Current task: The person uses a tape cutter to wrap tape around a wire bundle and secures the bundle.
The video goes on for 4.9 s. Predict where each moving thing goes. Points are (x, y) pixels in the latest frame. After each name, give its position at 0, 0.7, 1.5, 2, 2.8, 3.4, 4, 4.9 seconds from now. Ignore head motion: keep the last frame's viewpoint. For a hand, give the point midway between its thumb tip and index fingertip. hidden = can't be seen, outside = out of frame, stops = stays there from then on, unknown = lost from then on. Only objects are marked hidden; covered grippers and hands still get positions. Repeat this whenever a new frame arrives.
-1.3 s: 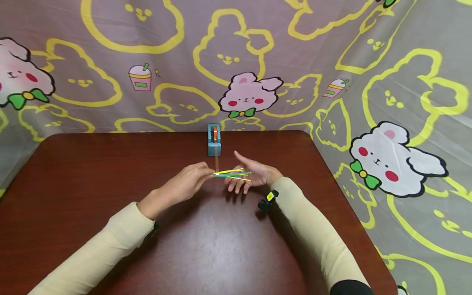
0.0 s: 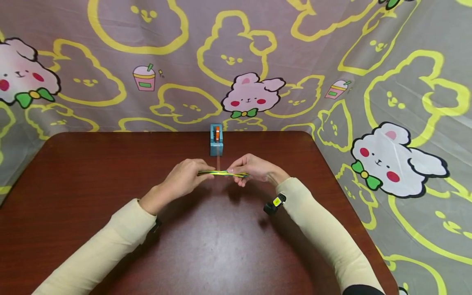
left hand: (214, 176) (208, 166) (208, 173) (209, 173) (209, 172) (210, 171) (211, 169) (204, 154)
right hand: (228, 175) (228, 174) (226, 173) (227, 166) (227, 160) (226, 169) stops

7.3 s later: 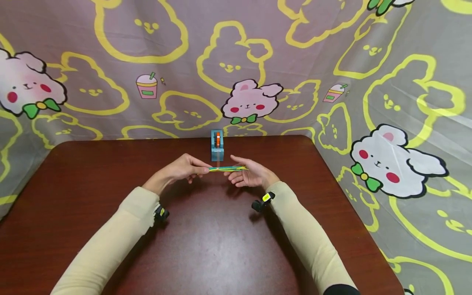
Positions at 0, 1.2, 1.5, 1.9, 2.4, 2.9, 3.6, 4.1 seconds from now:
left hand: (210, 171) (208, 162) stops
right hand: (228, 167) (231, 168) (230, 168) (229, 166) (229, 166) (228, 166) (232, 154) (230, 162)

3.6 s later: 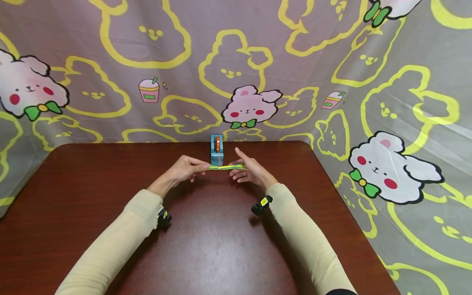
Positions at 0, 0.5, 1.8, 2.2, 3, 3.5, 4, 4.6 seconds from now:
left hand: (209, 167) (209, 168) (204, 162) (206, 162) (208, 165) (209, 162) (208, 161) (201, 153)

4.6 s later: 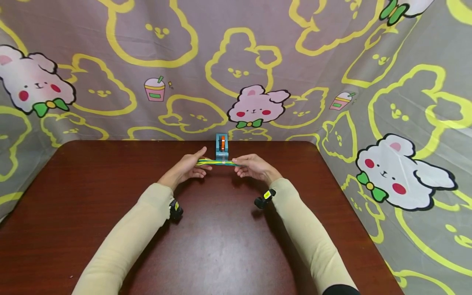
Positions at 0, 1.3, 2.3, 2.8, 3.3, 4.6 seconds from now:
left hand: (206, 153) (211, 156) (213, 160) stops

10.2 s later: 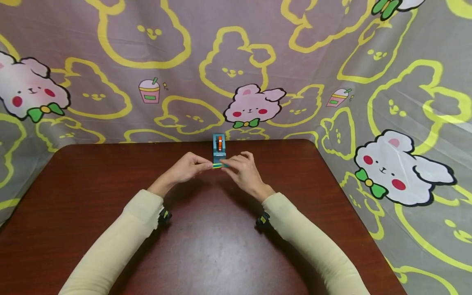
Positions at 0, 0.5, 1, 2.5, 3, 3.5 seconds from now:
left hand: (212, 168) (213, 166) (213, 170) (205, 169) (197, 167) (194, 167)
right hand: (220, 166) (219, 168) (219, 178) (234, 163) stops

